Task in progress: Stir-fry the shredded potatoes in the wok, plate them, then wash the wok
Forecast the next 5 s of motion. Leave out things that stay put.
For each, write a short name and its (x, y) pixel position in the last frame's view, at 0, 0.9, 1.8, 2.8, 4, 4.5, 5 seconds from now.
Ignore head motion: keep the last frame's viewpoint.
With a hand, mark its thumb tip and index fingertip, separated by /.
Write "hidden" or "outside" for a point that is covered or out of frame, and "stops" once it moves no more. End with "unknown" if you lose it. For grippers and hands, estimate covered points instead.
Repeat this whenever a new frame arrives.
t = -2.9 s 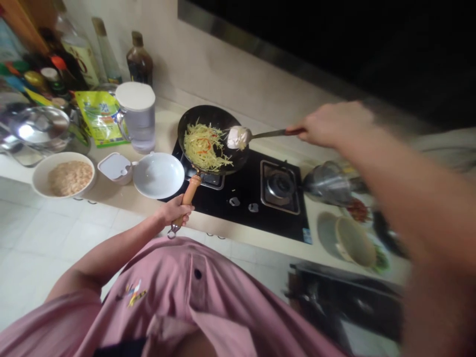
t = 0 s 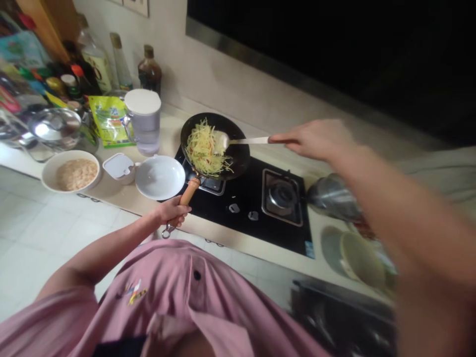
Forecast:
metal spatula with wooden handle: (257, 141) (262, 165) (231, 158) (229, 187) (229, 186) (229, 182) (229, 182)
left hand: (195, 209)/(186, 204) (195, 209)/(187, 204) (195, 209)/(187, 204) (197, 212)/(187, 203) (146, 187)/(141, 184) (101, 118)/(89, 99) (105, 104)/(106, 100)
right hand: (283, 144)/(270, 140) (285, 156)/(281, 153) (246, 167)/(242, 172) (239, 203)/(236, 205) (235, 201)/(231, 196) unknown

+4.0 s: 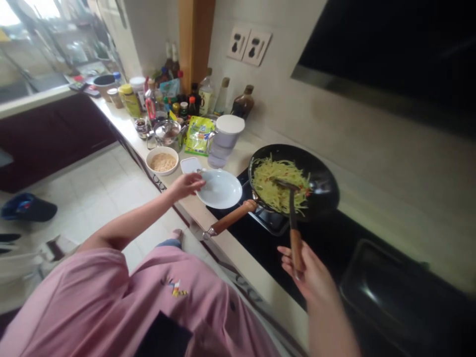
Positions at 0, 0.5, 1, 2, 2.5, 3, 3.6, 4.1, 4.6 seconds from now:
yellow-green seasoning pouch: (199, 136) (199, 136) (205, 126) (177, 76) (234, 161) (232, 169) (265, 151) stops
left hand: (208, 183)/(204, 181) (195, 126)/(193, 112) (201, 117)/(203, 115) (171, 68)/(171, 74) (194, 179)/(210, 157) (220, 194)/(221, 179) (230, 164)/(223, 159) (237, 158)/(231, 158) (238, 161)/(230, 161)

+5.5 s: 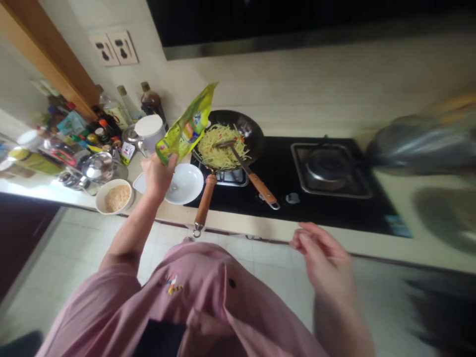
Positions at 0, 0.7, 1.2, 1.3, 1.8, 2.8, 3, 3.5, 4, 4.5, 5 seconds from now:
yellow-green seasoning pouch: (188, 128) (191, 119) (195, 127) (191, 126) (193, 133) (193, 103) (195, 110) (194, 124) (182, 128) (192, 141) (193, 144)
left hand: (175, 155)/(170, 161) (176, 144)/(171, 151) (176, 146)/(172, 151) (177, 146)/(172, 151) (175, 154)/(171, 160) (177, 133)/(173, 134) (179, 133)/(175, 134) (179, 145)/(175, 149) (171, 155)/(167, 159) (177, 162)/(173, 167) (179, 163)/(174, 169)
right hand: (300, 233)/(299, 224) (287, 228)/(289, 221) (287, 230)/(289, 222) (287, 230)/(289, 223) (289, 231)/(291, 223) (291, 234)/(293, 226) (291, 234)/(293, 226) (290, 234)/(293, 227) (280, 226)/(281, 217) (261, 218)/(261, 208) (266, 223)/(266, 212)

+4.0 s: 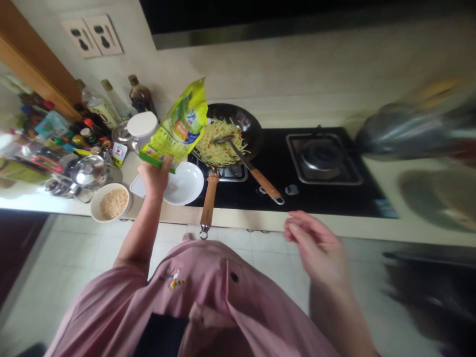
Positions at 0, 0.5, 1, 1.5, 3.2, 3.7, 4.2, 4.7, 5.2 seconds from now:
metal spatula with wooden handle: (249, 167) (249, 167) (249, 167) (249, 167) (242, 161) (263, 135) (268, 135) (276, 111) (276, 134)
yellow-green seasoning pouch: (179, 127) (190, 140) (191, 144) (187, 142) (129, 156) (126, 166) stops
left hand: (170, 157)/(165, 162) (176, 163)/(172, 169) (178, 165)/(173, 171) (176, 166)/(171, 171) (125, 159)/(116, 153) (194, 196)/(190, 190) (224, 205)/(216, 203) stops
right hand: (289, 223)/(288, 213) (270, 217)/(268, 207) (275, 222)/(274, 210) (266, 215)/(264, 205) (246, 174)/(248, 174) (286, 147)/(277, 137) (286, 120)/(284, 118) (295, 111)/(289, 106) (302, 111)/(291, 108)

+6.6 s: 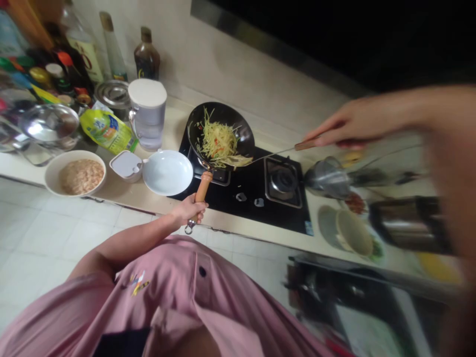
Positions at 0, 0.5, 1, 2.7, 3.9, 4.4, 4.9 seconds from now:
metal spatula with wooden handle: (274, 154) (262, 157) (260, 145) (241, 153) (246, 165) stops
clear water pitcher with white lid: (149, 114) (149, 114) (149, 114) (146, 109) (169, 102) (173, 111) (173, 110)
left hand: (210, 205)/(204, 201) (206, 207)/(201, 200) (211, 206)/(202, 202) (138, 109)/(133, 116) (175, 71)/(166, 69) (185, 84)/(174, 84) (190, 85)/(178, 86)
right hand: (306, 145)/(302, 143) (282, 162)/(278, 158) (282, 159)/(272, 152) (255, 167)/(248, 170) (256, 183)/(250, 183) stops

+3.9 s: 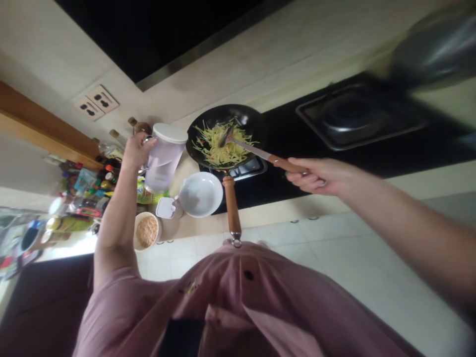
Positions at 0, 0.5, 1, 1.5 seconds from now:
left hand: (155, 140)/(151, 143) (166, 140)/(160, 145) (169, 138)/(164, 144) (148, 145)/(151, 149)

